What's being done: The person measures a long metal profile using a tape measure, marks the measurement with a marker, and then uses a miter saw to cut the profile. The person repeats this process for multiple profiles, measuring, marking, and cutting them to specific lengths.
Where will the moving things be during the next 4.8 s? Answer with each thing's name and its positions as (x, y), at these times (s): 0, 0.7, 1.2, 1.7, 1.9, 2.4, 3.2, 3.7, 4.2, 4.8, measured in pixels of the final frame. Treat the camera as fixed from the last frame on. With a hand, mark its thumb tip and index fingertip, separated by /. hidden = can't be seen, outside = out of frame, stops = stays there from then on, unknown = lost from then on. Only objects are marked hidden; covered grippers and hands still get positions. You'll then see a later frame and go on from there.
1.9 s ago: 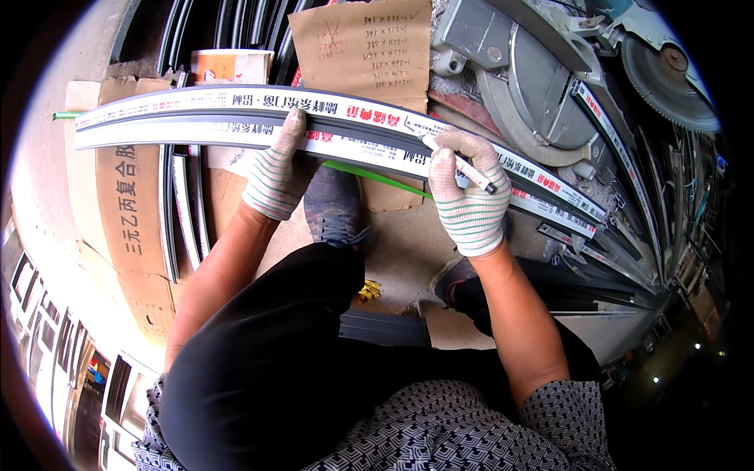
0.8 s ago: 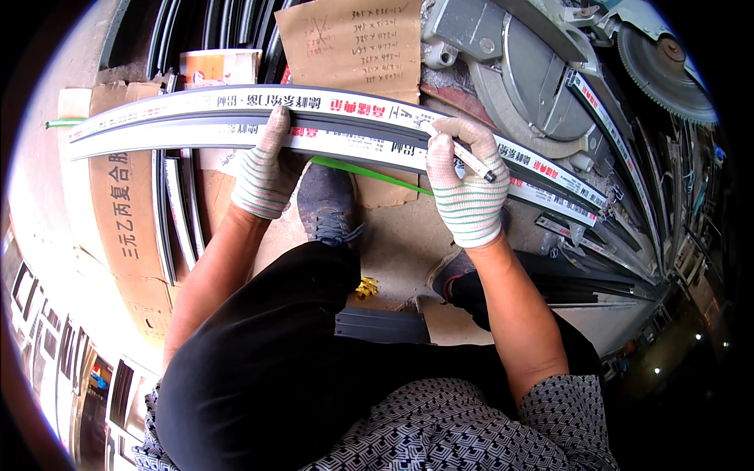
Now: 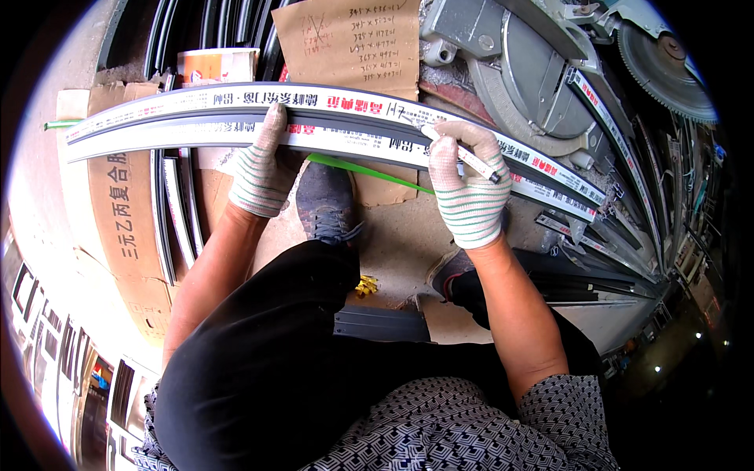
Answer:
pair of short dark metal profiles with white printed film: (345, 124) (346, 123) (347, 124) (346, 122) (346, 121) (341, 116) (336, 115) stops
white marker pen: (468, 155) (470, 153) (470, 154) (468, 161) (469, 174) (428, 171) (426, 164) (428, 166) (432, 161) (440, 160)
right hand: (440, 142)/(443, 130) (444, 139)/(448, 127) (444, 141)/(448, 129) (443, 150)/(446, 135) (439, 159)/(444, 145) (403, 161)/(403, 147) (395, 154)/(398, 143) (397, 157)/(399, 145) (401, 150)/(405, 138) (411, 148)/(411, 135)

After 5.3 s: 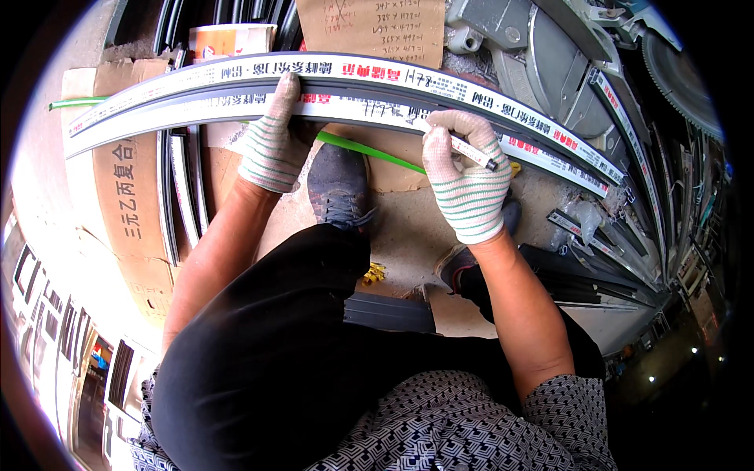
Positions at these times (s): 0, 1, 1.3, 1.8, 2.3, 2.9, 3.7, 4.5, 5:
pair of short dark metal profiles with white printed film: (353, 93) (354, 96) (349, 107) (343, 122) stops
white marker pen: (464, 147) (478, 144) (518, 124) (495, 69) (480, 55) (471, 41) (459, 38) (460, 39) (478, 42)
left hand: (290, 77)/(312, 72) (291, 76)/(315, 72) (287, 92)/(306, 84) (280, 107)/(295, 99) stops
right hand: (431, 134)/(434, 123) (452, 130)/(454, 117) (497, 108)/(497, 95) (475, 57)/(476, 50) (461, 50)/(462, 41) (453, 38)/(455, 28) (445, 36)/(447, 24) (445, 36)/(447, 22) (461, 41)/(463, 24)

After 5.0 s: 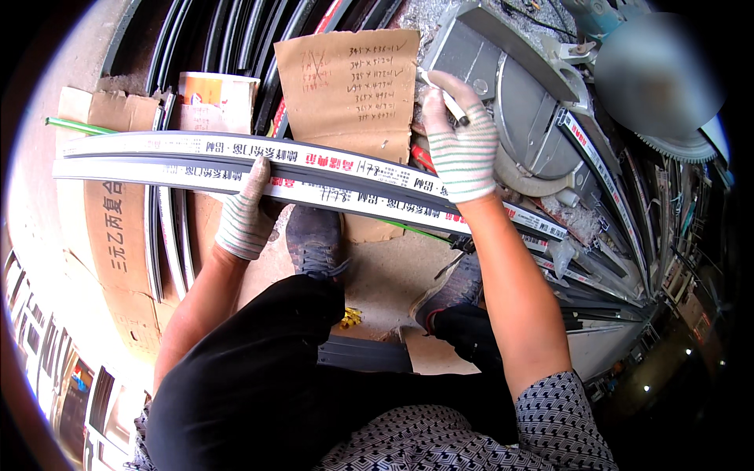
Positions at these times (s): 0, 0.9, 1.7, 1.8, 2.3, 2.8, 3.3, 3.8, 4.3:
pair of short dark metal profiles with white printed film: (323, 177) (318, 191) (306, 204) (309, 206) (313, 217) (330, 216) (336, 230) (308, 231) (261, 226)
white marker pen: (445, 99) (445, 186) (408, 197) (404, 199) (419, 209) (416, 194) (379, 193) (350, 185) (334, 157)
left hand: (262, 159)/(275, 152) (261, 170)/(278, 160) (226, 173)/(273, 168) (234, 172)/(272, 171) (231, 182)/(255, 182) (242, 231)/(263, 238) (298, 248)/(288, 199) (277, 248)/(274, 219) (213, 268)/(204, 246)
right hand: (430, 98)/(432, 81) (415, 209)/(430, 178) (382, 241)/(396, 214) (379, 245)/(393, 215) (403, 251)/(406, 219) (405, 239)/(410, 216) (382, 231)/(380, 213) (361, 218)/(358, 206) (349, 201)/(326, 166)

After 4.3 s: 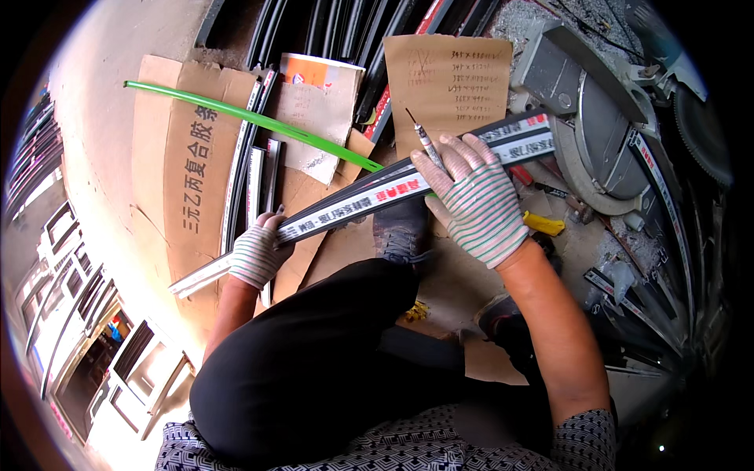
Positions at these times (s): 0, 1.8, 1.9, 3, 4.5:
pair of short dark metal profiles with white printed film: (348, 206) (233, 170) stops
white marker pen: (429, 148) (502, 222) (503, 224) (514, 258) (570, 255)
left hand: (290, 241)/(284, 219) (281, 183)/(281, 173) (301, 185)/(303, 176) (443, 261)/(449, 260) (218, 205)/(239, 201)
right hand: (438, 192)/(422, 155) (482, 241)/(489, 208) (483, 241)/(491, 209) (534, 234)/(496, 245) (571, 268)/(570, 256)

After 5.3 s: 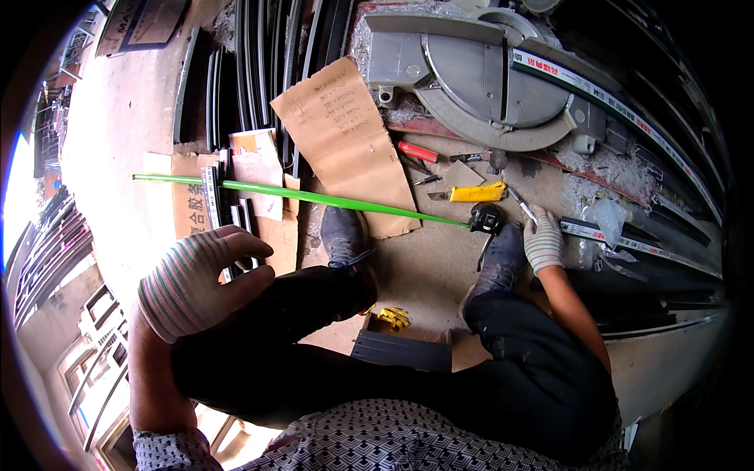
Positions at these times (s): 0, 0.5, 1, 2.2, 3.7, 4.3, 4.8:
long dark metal profile with white printed film: (643, 125) (643, 125) (643, 125) (643, 125) (626, 192) (604, 191) (593, 174)
left hand: (264, 275)/(263, 257) (247, 268)/(258, 250) (230, 251)/(244, 247) (235, 239)/(243, 235) (390, 176)/(398, 186) (421, 133)/(477, 146) (423, 123)/(482, 132)
right hand: (531, 220)/(533, 206) (527, 223)/(531, 208) (524, 244)/(529, 237) (613, 138)/(605, 142) (625, 184)/(614, 182) (616, 200)/(606, 194) (616, 193)/(601, 197)

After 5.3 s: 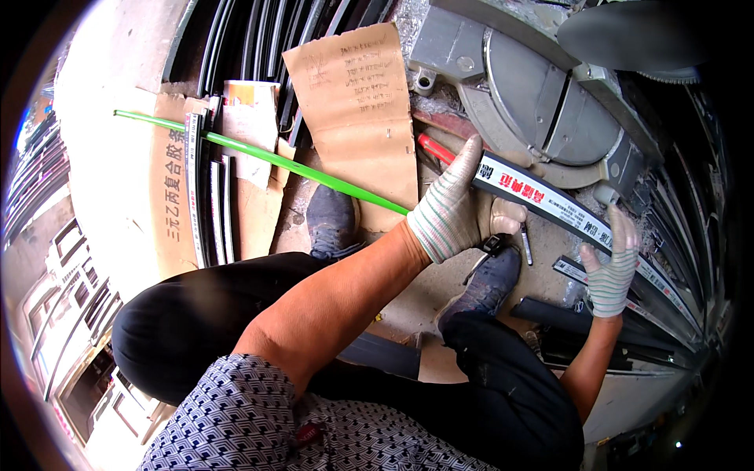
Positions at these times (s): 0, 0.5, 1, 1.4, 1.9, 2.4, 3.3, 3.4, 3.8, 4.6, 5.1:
long dark metal profile with white printed film: (629, 257) (634, 258) (631, 256) (630, 256) (629, 257) (631, 257) (627, 235) (626, 236) (626, 240) (628, 236) (613, 229)
left hand: (469, 132)/(527, 161) (461, 132)/(526, 153) (468, 135)/(530, 155) (468, 137)/(528, 162) (468, 133)/(525, 164) (511, 172)/(512, 191) (487, 129)/(490, 147) (485, 131)/(489, 148) (487, 133)/(490, 150) (477, 116)/(484, 142) (449, 115)/(463, 136)
right hand: (583, 244)/(616, 208) (581, 242)/(605, 207) (583, 242)/(607, 208) (584, 243)/(604, 210) (581, 243)/(601, 210) (584, 242)/(605, 211) (631, 248)/(651, 244) (638, 257)/(651, 259) (653, 265)/(643, 270) (661, 263)/(654, 250) (652, 255)/(644, 244)

